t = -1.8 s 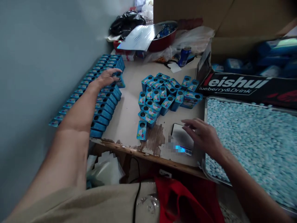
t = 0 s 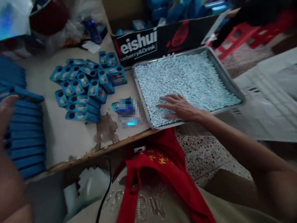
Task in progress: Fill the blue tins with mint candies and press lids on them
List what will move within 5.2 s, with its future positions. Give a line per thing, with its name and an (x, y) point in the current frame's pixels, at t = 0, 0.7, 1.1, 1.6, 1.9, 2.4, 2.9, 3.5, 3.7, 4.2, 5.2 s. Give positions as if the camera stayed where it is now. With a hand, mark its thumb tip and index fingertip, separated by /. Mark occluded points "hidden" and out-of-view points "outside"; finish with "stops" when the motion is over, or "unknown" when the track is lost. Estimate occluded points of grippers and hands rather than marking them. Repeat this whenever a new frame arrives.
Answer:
blue mint tin: (123, 107) (123, 107) (140, 94) (155, 86) (154, 84) (127, 101) (121, 107) (123, 109) (123, 109) (125, 108) (153, 92)
handful of mint candies: hidden (173, 93) (161, 77) (170, 70) hidden hidden hidden hidden hidden hidden hidden
handful of mint candies: hidden hidden hidden hidden hidden hidden (159, 97) (171, 90) (160, 95) (158, 91) (170, 80)
right hand: (165, 117)/(159, 109) (171, 85)/(167, 93) (163, 64)/(158, 70) (179, 51)/(166, 68) (186, 47)/(155, 60) (161, 99)/(159, 90) (155, 99)/(158, 101) (166, 75)/(166, 80) (158, 86)/(160, 88) (149, 85)/(154, 88) (178, 57)/(168, 64)

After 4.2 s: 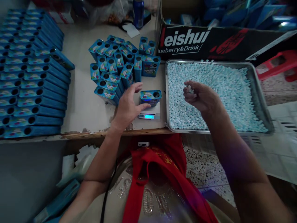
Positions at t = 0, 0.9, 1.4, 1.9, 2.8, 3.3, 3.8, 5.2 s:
blue mint tin: (150, 97) (183, 90) (148, 99) stops
handful of mint candies: (189, 91) (208, 83) (192, 104) hidden hidden hidden hidden hidden
left hand: (147, 104)/(143, 89) (188, 96)/(185, 85) (151, 103)/(144, 94) (147, 95)/(146, 92) (122, 97)/(118, 97) (128, 100)/(124, 96) (133, 100)/(129, 94) (143, 108)/(145, 91)
right hand: (182, 82)/(186, 87) (230, 60)/(213, 66) (187, 100)/(189, 95) (190, 98)/(194, 98) (151, 92)/(158, 92) (159, 95)/(153, 101) (162, 92)/(158, 96) (157, 97)/(155, 95)

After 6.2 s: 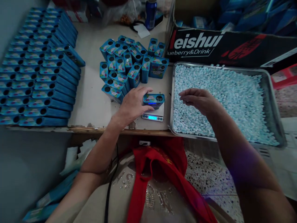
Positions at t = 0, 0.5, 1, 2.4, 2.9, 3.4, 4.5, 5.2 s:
blue mint tin: (154, 100) (157, 103) (55, 20) hidden hidden hidden hidden hidden
blue mint tin: (113, 94) (113, 94) (107, 96) (153, 100) stops
handful of mint candies: hidden hidden hidden hidden hidden (209, 102) (188, 98) hidden
left hand: (150, 108)/(153, 92) (154, 105)/(157, 96) (57, 21)/outside unknown
right hand: (181, 98)/(180, 96) (177, 89)/(175, 86) (109, 95)/(113, 100) (158, 102)/(159, 104) (194, 111)/(201, 101) (212, 90)/(200, 99) (183, 99)/(181, 100) (162, 97)/(154, 93)

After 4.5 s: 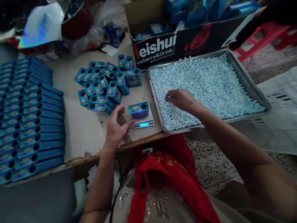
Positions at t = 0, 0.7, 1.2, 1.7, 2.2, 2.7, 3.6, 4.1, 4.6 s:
blue mint tin: (138, 110) (139, 111) (140, 112) (139, 112) (141, 111) (141, 111) (46, 92) (45, 90) (45, 88)
blue mint tin: (99, 108) (99, 108) (99, 108) (99, 108) (99, 108) (99, 108) (102, 113) (104, 120) (115, 116)
left hand: (135, 120)/(124, 106) (127, 125)/(117, 111) (129, 123)/(122, 111) (155, 135)/(157, 131) (156, 132)/(158, 134) (174, 144)/(161, 140) (60, 99)/(42, 80) unknown
right hand: (167, 99)/(165, 100) (144, 106)/(135, 105) (148, 102)/(140, 94) (144, 108)/(141, 107) (170, 112)/(169, 113) (171, 143)/(160, 143) (105, 106)/(105, 108) (105, 118)/(106, 123) (116, 123)/(116, 124)

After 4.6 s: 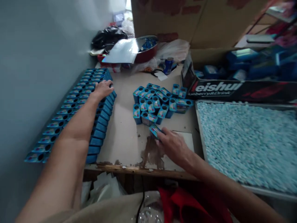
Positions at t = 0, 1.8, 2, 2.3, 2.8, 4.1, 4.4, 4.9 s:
blue mint tin: (156, 132) (196, 142) stops
bunch of blue mint tins: (151, 103) hidden hidden (157, 116) stops
right hand: (159, 140)/(157, 140) (226, 150)/(225, 146) (236, 151)/(232, 149) (239, 150)/(236, 147) (231, 148)/(227, 145) (216, 149)/(208, 136) (232, 153)/(231, 153) (213, 145)/(217, 144)

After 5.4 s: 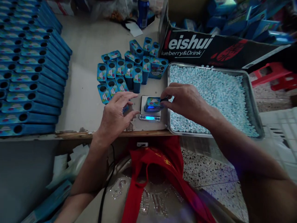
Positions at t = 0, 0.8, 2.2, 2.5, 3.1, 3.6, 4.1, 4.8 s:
left hand: (136, 111)/(139, 97) (143, 105)/(145, 92) (146, 106)/(153, 95) (145, 104)/(151, 94) (142, 106)/(149, 96) (140, 105)/(147, 96) (144, 104)/(150, 95) (147, 107)/(153, 93)
right hand: (163, 101)/(160, 102) (183, 107)/(183, 107) (177, 111)/(175, 108) (182, 111)/(181, 110) (167, 103)/(167, 104) (170, 98)/(171, 97) (171, 93)/(173, 94) (180, 89)/(180, 91)

